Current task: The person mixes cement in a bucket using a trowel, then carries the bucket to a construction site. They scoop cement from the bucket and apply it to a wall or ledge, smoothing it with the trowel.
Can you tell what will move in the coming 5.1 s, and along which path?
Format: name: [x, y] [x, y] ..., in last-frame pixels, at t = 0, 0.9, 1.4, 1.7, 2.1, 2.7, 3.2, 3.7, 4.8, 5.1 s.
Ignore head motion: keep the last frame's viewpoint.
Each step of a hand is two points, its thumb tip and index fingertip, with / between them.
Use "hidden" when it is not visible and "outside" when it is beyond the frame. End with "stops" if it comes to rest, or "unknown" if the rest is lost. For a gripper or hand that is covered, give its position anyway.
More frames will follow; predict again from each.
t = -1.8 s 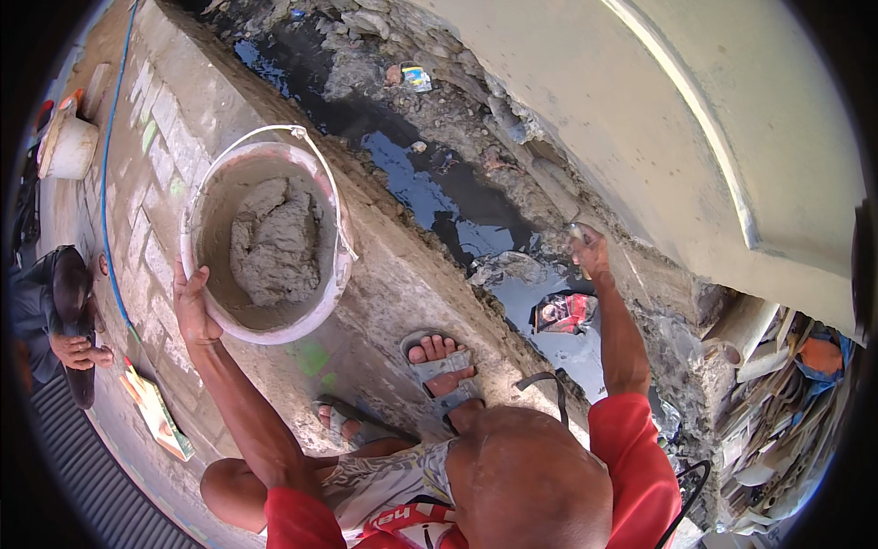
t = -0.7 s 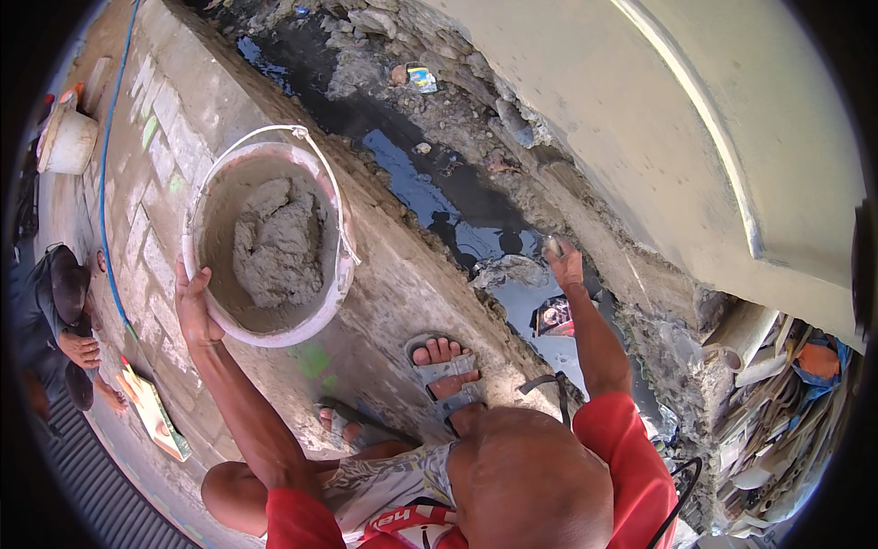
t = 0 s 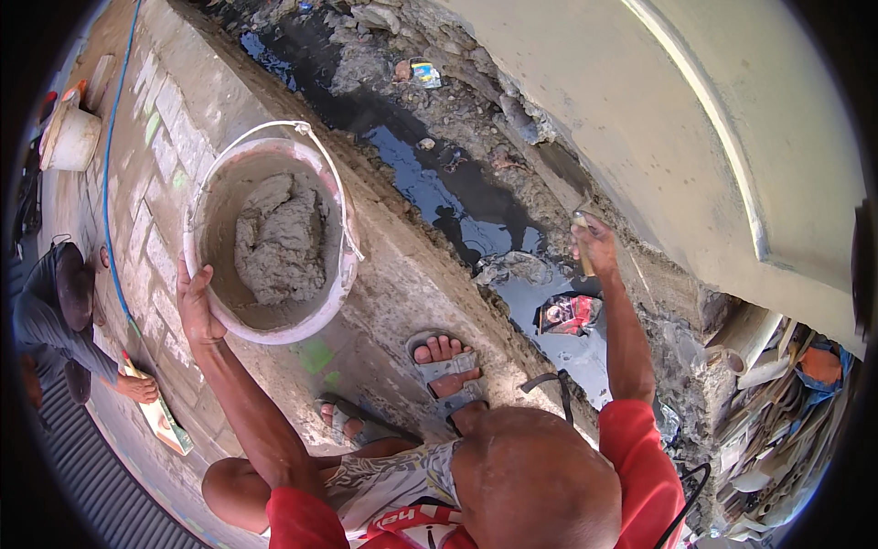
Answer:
metal trowel with wooden handle: [569, 185] [562, 226] [607, 238] [524, 233] [356, 180] [364, 261] [361, 229] [475, 151] [487, 140] [488, 142]
left hand: [209, 268]/[198, 239] [209, 267]/[197, 238] [208, 264]/[197, 237] [218, 259]/[205, 226] [234, 243]/[227, 210] [240, 222]/[236, 200] [193, 223]/[214, 208] [218, 262]/[209, 239] [215, 275]/[204, 254] [215, 274]/[205, 253]
right hand: [573, 227]/[573, 217] [568, 251]/[577, 236] [615, 274]/[620, 258] [570, 298]/[569, 258] [434, 161]/[400, 146] [432, 261]/[397, 239] [419, 262]/[406, 237] [487, 203]/[497, 179] [474, 171]/[488, 158] [471, 173]/[484, 165]

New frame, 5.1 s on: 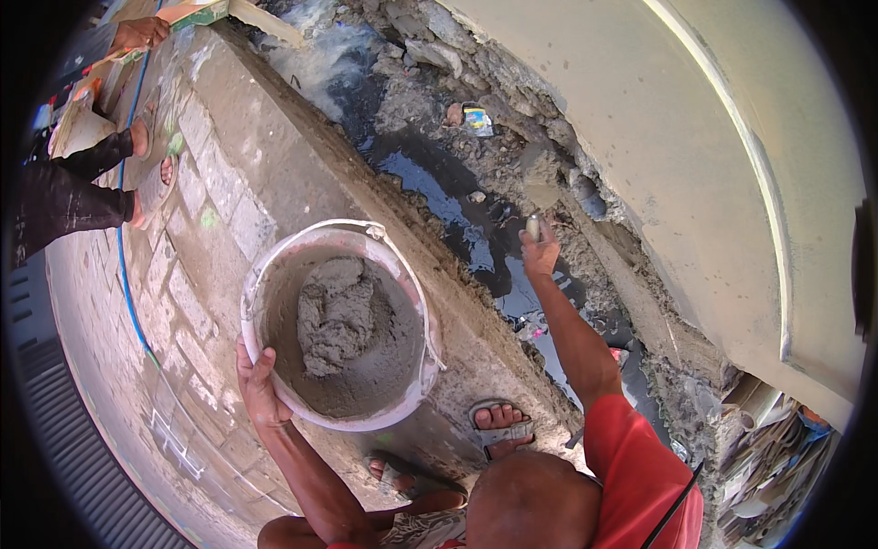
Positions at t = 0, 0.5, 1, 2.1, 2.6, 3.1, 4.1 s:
pale pink bucket of cement: [340, 328] [340, 327] [340, 324] [339, 324] [339, 324] [341, 329] [333, 346]
metal trowel with wooden handle: [539, 200] [547, 190] [552, 196] [586, 205] [564, 224] [581, 206] [506, 188]
right hand: [522, 233]/[533, 223] [534, 213]/[536, 209] [543, 213]/[546, 209] [588, 241]/[583, 233] [559, 261]/[565, 247] [580, 241]/[577, 236] [510, 196]/[508, 203]

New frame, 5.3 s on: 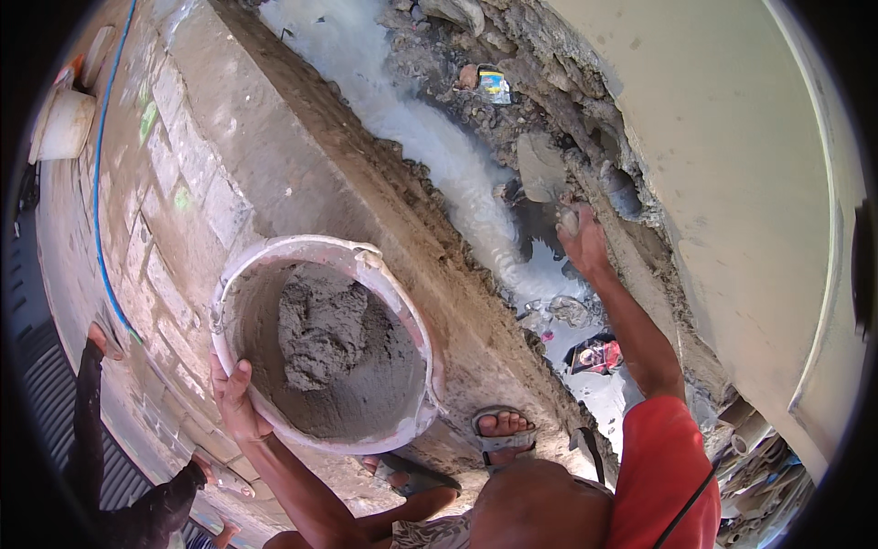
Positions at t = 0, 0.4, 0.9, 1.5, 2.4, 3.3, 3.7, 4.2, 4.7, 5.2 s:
pale pink bucket of cement: [325, 344] [332, 328] [336, 325] [339, 337] [343, 311] [76, 144] [107, 29] [163, 1] outside outside
metal trowel with wooden handle: [547, 178] [549, 228] [578, 241] [632, 170] [645, 506] hidden hidden outside [180, 21] [170, 25]
left hand: [245, 363]/[222, 326] [249, 354]/[231, 313] [253, 349]/[232, 309] [262, 349]/[249, 322] [376, 398]/[375, 386] [55, 225]/[60, 219] [83, 71]/[99, 53] [136, 27]/[149, 18] outside unknown
right hand: [559, 226]/[570, 207] [579, 250]/[576, 227] [587, 279]/[598, 252] [634, 231]/[641, 204] outside unknown

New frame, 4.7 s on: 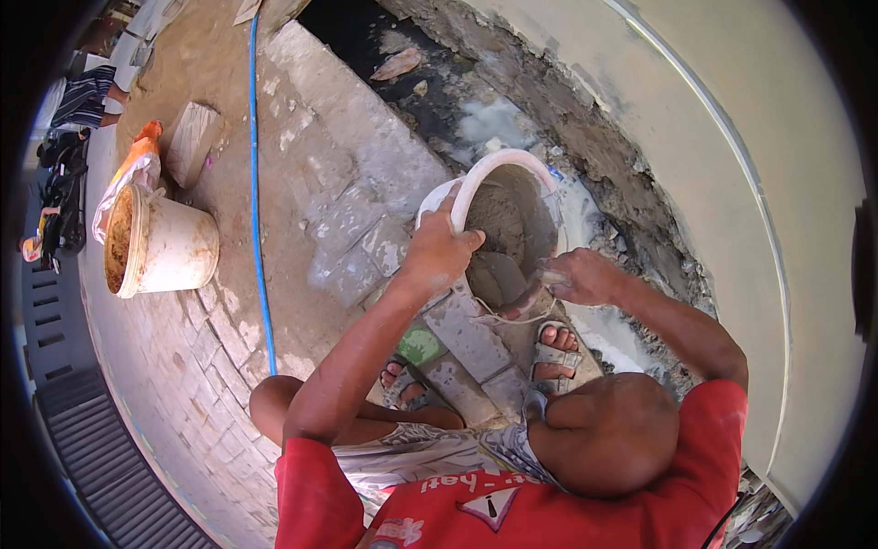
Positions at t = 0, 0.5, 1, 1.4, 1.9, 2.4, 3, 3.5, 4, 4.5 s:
pale pink bucket of cement: [497, 236] [499, 235] [481, 232] [476, 233] [465, 231] stops
metal trowel with wooden handle: [509, 279] [501, 283] [606, 273] [624, 266] [652, 270] [669, 266] [634, 258] [663, 261] [642, 284] [681, 289]
left hand: [474, 233]/[462, 193] [452, 197]/[444, 199] [420, 196]/[422, 208] [412, 199]/[415, 212] [398, 197]/[402, 205] [395, 194]/[399, 201] [399, 196]/[402, 198] [395, 193]/[400, 197] [397, 190]/[401, 197] [402, 193]/[401, 199]
right hand: [561, 291]/[542, 266] [550, 311]/[538, 285] [603, 316]/[614, 302] [618, 305]/[620, 300] [650, 291]/[648, 288] [671, 300]/[667, 296] [628, 278]/[634, 269] [667, 291]/[664, 286] [642, 308]/[648, 298] [678, 320]/[678, 315]

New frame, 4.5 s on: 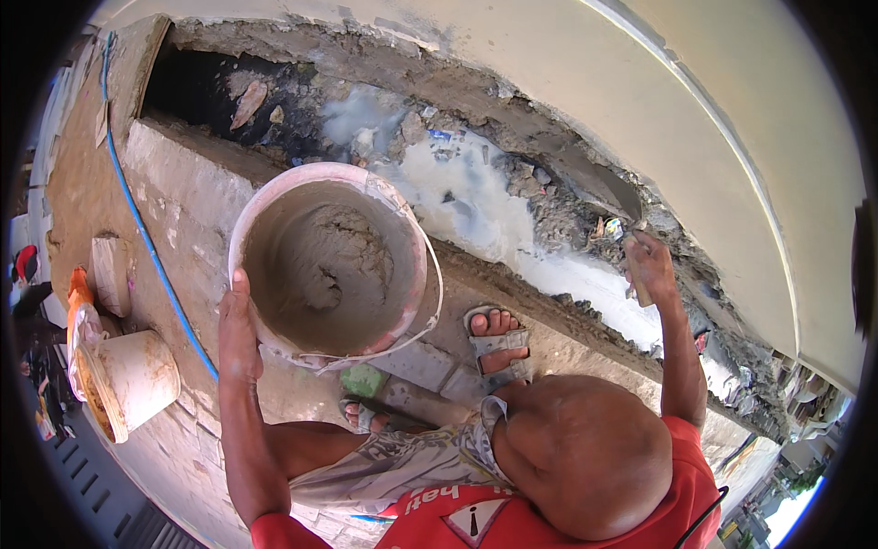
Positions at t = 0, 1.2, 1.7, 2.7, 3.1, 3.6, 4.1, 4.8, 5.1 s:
pale pink bucket of cement: [328, 264] [353, 263] [359, 260] [334, 255] [331, 264] [317, 275] stops
metal trowel with wooden handle: [621, 206] [425, 269] [403, 299] [506, 233] [510, 191] [506, 168] [519, 165] [556, 154] [557, 202]
left hand: [237, 271]/[256, 264] [312, 257]/[302, 232] [317, 246]/[308, 226] [253, 244]/[263, 234] [244, 265]/[252, 250] [228, 281]/[239, 270] [227, 273]/[234, 266] [229, 264]/[238, 258] [229, 266]/[236, 261]
right hand: [630, 243]/[630, 234] [489, 244]/[456, 234] [466, 303]/[433, 282] [533, 272]/[537, 251] [523, 234]/[525, 217] [506, 194]/[507, 190] [523, 188]/[522, 179] [571, 189]/[568, 181] [564, 225]/[566, 210]

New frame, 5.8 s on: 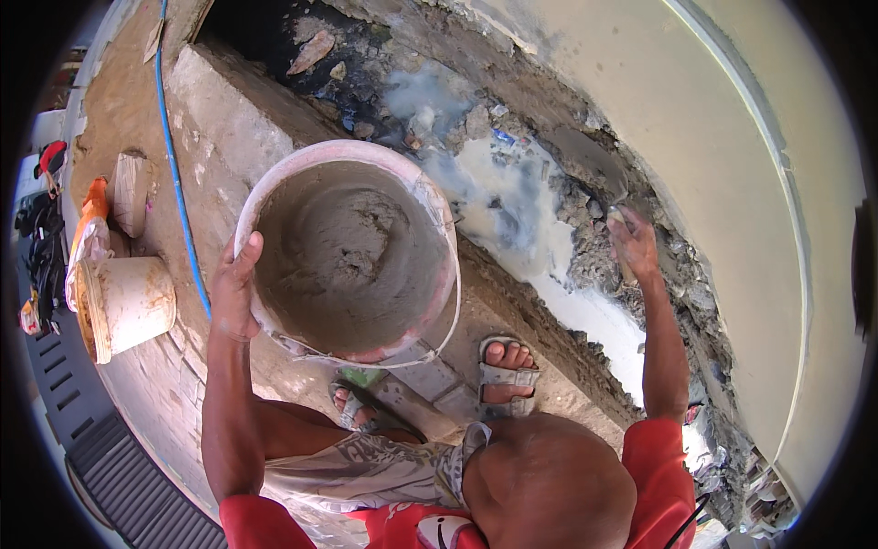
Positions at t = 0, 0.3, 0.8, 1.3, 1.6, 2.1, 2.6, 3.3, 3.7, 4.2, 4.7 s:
pale pink bucket of cement: [346, 251] [348, 254] [371, 265] [387, 270] [385, 266] [359, 259] [293, 277] stops
metal trowel with wooden handle: [601, 178] [642, 239] [430, 214] [440, 286] [425, 300] [376, 295] [533, 234] [531, 310] [537, 320] [554, 346] [522, 306]
left hand: [252, 232]/[266, 218] [264, 227]/[277, 210] [323, 232]/[327, 207] [345, 236]/[338, 204] [334, 236]/[337, 211] [257, 252]/[274, 229] [246, 288]/[245, 266] stops
right hand: [611, 221]/[616, 211] [646, 284]/[654, 264] [523, 218]/[485, 180] [519, 270]/[490, 254] [502, 308]/[471, 279] [471, 321]/[444, 284] [575, 270]/[572, 244] [574, 329]/[564, 309] [574, 341]/[566, 321] [599, 374]/[589, 349] [567, 331]/[553, 309]

